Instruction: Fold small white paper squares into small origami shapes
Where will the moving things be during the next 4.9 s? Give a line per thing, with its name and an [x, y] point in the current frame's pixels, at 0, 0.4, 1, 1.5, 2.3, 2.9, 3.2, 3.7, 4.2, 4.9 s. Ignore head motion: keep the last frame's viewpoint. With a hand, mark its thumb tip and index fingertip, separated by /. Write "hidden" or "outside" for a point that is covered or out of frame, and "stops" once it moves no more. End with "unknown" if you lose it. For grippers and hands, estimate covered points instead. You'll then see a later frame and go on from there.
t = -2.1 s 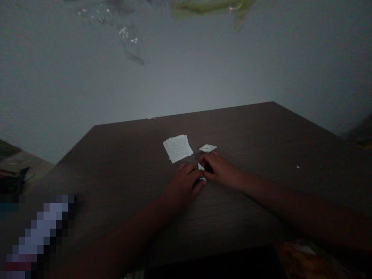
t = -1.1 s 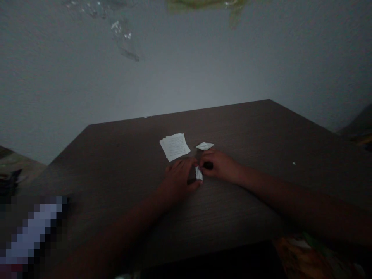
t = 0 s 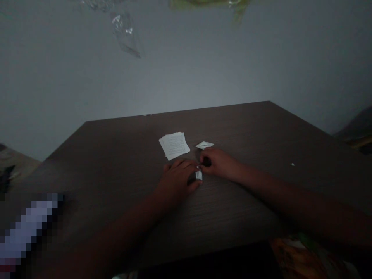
left hand: [194, 181]/[199, 171] [192, 178]/[195, 172] [188, 171]/[188, 178] [188, 176]/[191, 181] [187, 176]/[189, 180] [193, 181]/[199, 175] [190, 179]/[198, 177] stops
right hand: [200, 168]/[200, 165] [202, 163]/[201, 163] [195, 179]/[197, 182] [196, 175]/[198, 179] [201, 184]/[201, 191] [200, 174]/[200, 176] [198, 178]/[198, 178] stops

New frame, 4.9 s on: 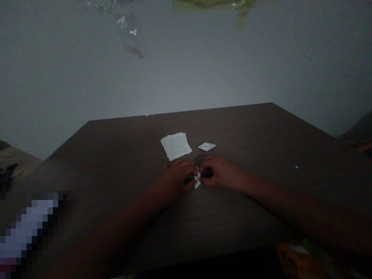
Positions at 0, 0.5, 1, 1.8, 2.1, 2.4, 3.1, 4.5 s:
left hand: [190, 181]/[197, 177] [191, 181]/[199, 178] [195, 187]/[200, 187] [195, 184]/[197, 187] [196, 183]/[199, 186] [197, 185]/[200, 185] [196, 183]/[200, 184] [194, 183]/[199, 185]
right hand: [201, 180]/[199, 177] [199, 170]/[200, 170] [202, 176]/[201, 176] [203, 169]/[201, 170] [203, 175]/[202, 171] [203, 179]/[200, 167] [202, 172]/[204, 164] [202, 177]/[204, 167]

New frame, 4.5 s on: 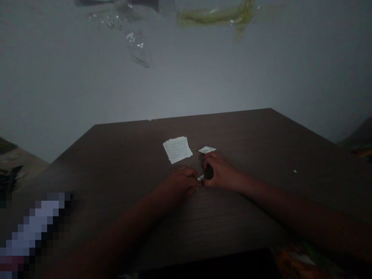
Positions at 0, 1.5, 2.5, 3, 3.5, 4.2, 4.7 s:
small folded white paper piece: [201, 177] [197, 173] [198, 169] [198, 170] [199, 170] [198, 166] [199, 170]
left hand: [195, 186]/[200, 188] [198, 175]/[193, 175] [198, 177]/[197, 175] [199, 178]/[198, 175] [198, 179]/[200, 175] [196, 175]/[199, 169] [193, 178]/[201, 169]
right hand: [203, 180]/[205, 170] [196, 178]/[201, 179] [193, 177]/[199, 179] [195, 175]/[197, 180] [196, 174]/[199, 178] [195, 171]/[199, 174] [195, 174]/[196, 174]

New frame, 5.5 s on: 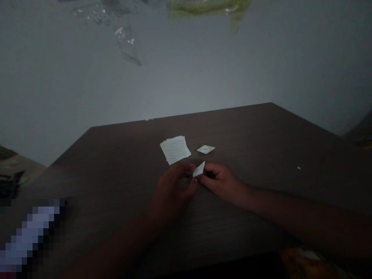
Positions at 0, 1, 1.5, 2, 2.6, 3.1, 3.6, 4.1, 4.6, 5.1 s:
small folded white paper piece: [199, 170] [192, 164] [188, 162] [183, 156] [186, 161] [191, 167] [192, 169] [194, 173] [194, 175] [192, 177]
white paper origami diamond: [205, 149] [205, 149] [205, 150] [197, 159] [192, 174] [194, 174] [194, 176] [194, 178] stops
left hand: [192, 180]/[194, 171] [192, 173]/[189, 168] [189, 169]/[186, 166] [183, 161]/[179, 161] [185, 166]/[183, 162] [187, 173]/[189, 169] [189, 173]/[191, 171] [188, 174]/[193, 176] [191, 182]/[196, 178] [192, 185]/[194, 180]
right hand: [194, 177]/[192, 180] [199, 164]/[198, 165] [211, 153]/[204, 152] [201, 161]/[199, 163] [198, 176]/[196, 180] [199, 176]/[198, 174] [199, 177]/[197, 175] [199, 176]/[199, 172] [199, 177]/[198, 177] [200, 178]/[198, 180]

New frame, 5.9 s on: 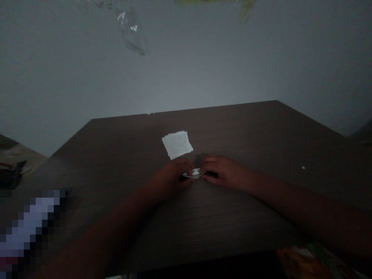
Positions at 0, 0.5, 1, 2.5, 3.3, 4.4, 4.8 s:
left hand: [193, 180]/[190, 181] [193, 180]/[192, 185] [188, 178]/[189, 175] [185, 174]/[188, 178] [184, 171]/[191, 171] [182, 174]/[184, 175] [186, 175]/[187, 181]

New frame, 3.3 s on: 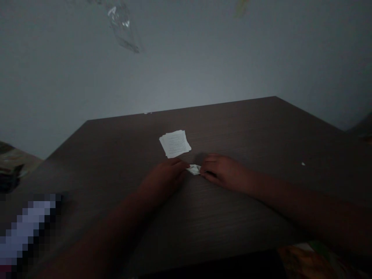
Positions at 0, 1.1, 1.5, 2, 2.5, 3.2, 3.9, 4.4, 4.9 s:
small folded white paper piece: [194, 169] [192, 169] [193, 171] [192, 171] [195, 171] [201, 179] [201, 190] [199, 192] [199, 188]
white paper origami diamond: [195, 171] [194, 172] [194, 173] [194, 173] [197, 173] [203, 182] [202, 192] [199, 194] [200, 190]
left hand: [182, 172]/[190, 171] [181, 174]/[183, 175] [184, 175]/[186, 181] [184, 174]/[187, 181] [184, 175]/[187, 182] [197, 183]/[201, 185] [194, 188]/[197, 191] [191, 188]/[194, 194] [193, 191]/[195, 192]
right hand: [199, 174]/[201, 179] [197, 174]/[201, 179] [198, 173]/[200, 179] [198, 172]/[199, 178] [194, 177]/[195, 175] [204, 180]/[204, 186] [200, 186]/[201, 192] [199, 187]/[202, 194] [198, 188]/[201, 193]

